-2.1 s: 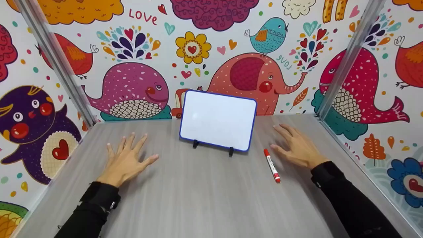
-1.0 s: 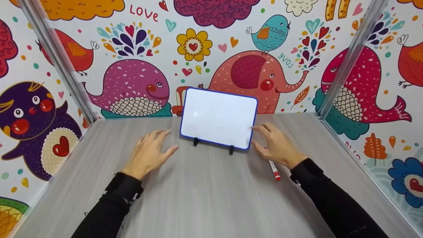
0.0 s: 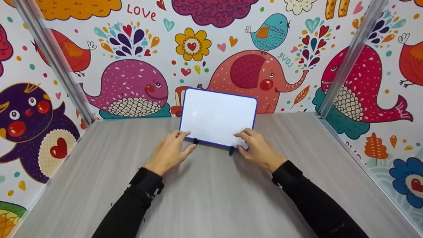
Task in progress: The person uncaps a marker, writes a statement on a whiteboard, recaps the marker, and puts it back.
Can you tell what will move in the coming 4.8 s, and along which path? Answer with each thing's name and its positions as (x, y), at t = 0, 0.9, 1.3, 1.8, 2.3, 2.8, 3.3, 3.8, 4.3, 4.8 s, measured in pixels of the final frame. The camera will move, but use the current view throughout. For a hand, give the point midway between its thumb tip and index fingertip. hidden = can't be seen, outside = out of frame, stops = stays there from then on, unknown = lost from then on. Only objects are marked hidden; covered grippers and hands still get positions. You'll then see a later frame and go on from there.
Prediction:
blue-framed whiteboard with stand: (218, 119) (218, 119) (219, 118) (218, 118) (217, 120) (215, 122) (214, 124) (214, 126) (214, 128) (215, 131)
left hand: (192, 142) (200, 147) (200, 148) (199, 148) (196, 150) (197, 151) (197, 154) (198, 157) (198, 158) (198, 162)
right hand: (235, 145) (228, 150) (229, 151) (231, 150) (232, 151) (233, 150) (233, 152) (234, 155) (234, 157) (235, 160)

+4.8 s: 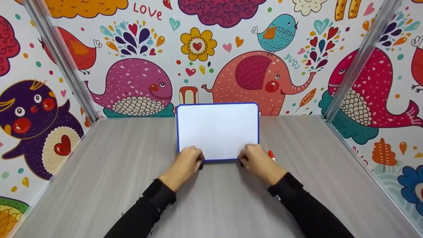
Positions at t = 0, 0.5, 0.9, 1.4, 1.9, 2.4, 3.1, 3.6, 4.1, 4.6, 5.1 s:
red and white marker: (274, 159) (274, 159) (274, 159) (274, 159) (274, 159) (274, 159) (274, 159) (274, 159) (274, 159) (278, 171) (279, 170)
right hand: (238, 162) (240, 167) (241, 169) (242, 170) (243, 168) (252, 163) (264, 162) (270, 162) (272, 163) stops

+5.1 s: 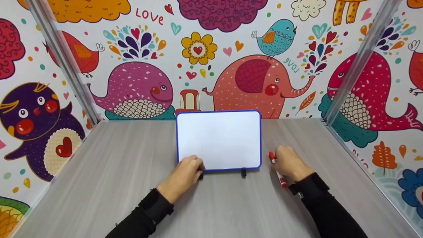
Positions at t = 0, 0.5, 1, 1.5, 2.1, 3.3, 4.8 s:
red and white marker: (278, 173) (279, 170) (280, 166) (279, 164) (275, 161) (255, 156) (238, 167)
red marker cap: (272, 155) (271, 151) (270, 147) (270, 144) (268, 140) (244, 145) (222, 166)
left hand: (201, 174) (201, 174) (201, 174) (202, 174) (203, 170) (208, 166) (219, 169)
right hand: (274, 167) (272, 164) (270, 159) (270, 157) (270, 154) (249, 157) (231, 173)

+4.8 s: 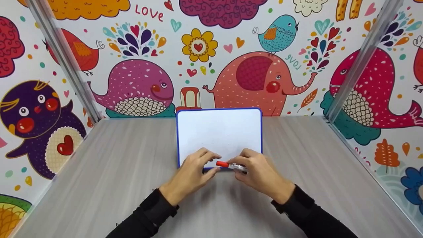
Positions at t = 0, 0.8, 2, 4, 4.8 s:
red and white marker: (237, 167) (235, 170) (235, 165) (243, 152) (263, 146)
red marker cap: (223, 164) (217, 168) (216, 164) (197, 154) (161, 149)
left hand: (220, 167) (223, 172) (221, 168) (194, 159) (166, 153)
right hand: (232, 171) (228, 174) (227, 170) (246, 156) (256, 149)

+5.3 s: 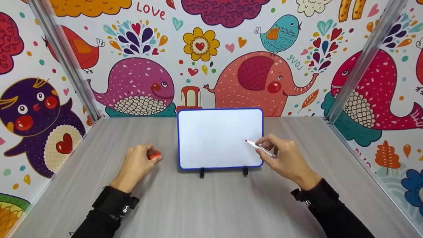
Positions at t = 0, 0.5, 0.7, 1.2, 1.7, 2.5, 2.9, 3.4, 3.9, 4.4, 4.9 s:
red and white marker: (262, 149) (260, 153) (259, 154) (257, 155) (260, 152) (263, 148) (262, 148) (262, 148) (259, 147) (258, 145) (251, 141)
left hand: (160, 160) (156, 164) (155, 165) (155, 165) (153, 166) (153, 166) (153, 165) (156, 160) (166, 146) (175, 138) (178, 137)
right hand: (256, 153) (253, 159) (251, 160) (252, 160) (253, 156) (255, 152) (253, 153) (253, 152) (251, 151) (248, 149) (241, 145)

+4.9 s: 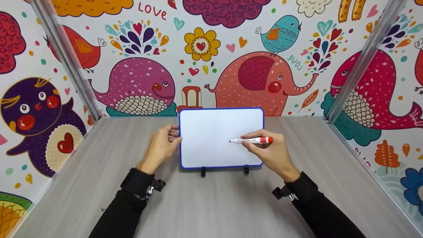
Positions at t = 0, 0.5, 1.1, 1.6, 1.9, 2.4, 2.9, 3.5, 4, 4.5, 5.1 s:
red and white marker: (252, 140) (236, 135) (218, 133) (207, 135) (204, 135) (201, 135) (201, 135) (202, 142) (202, 147) (203, 145) (202, 141)
right hand: (243, 144) (228, 138) (209, 137) (200, 136) (197, 136) (194, 136) (194, 138) (195, 145) (195, 150) (196, 148) (196, 144)

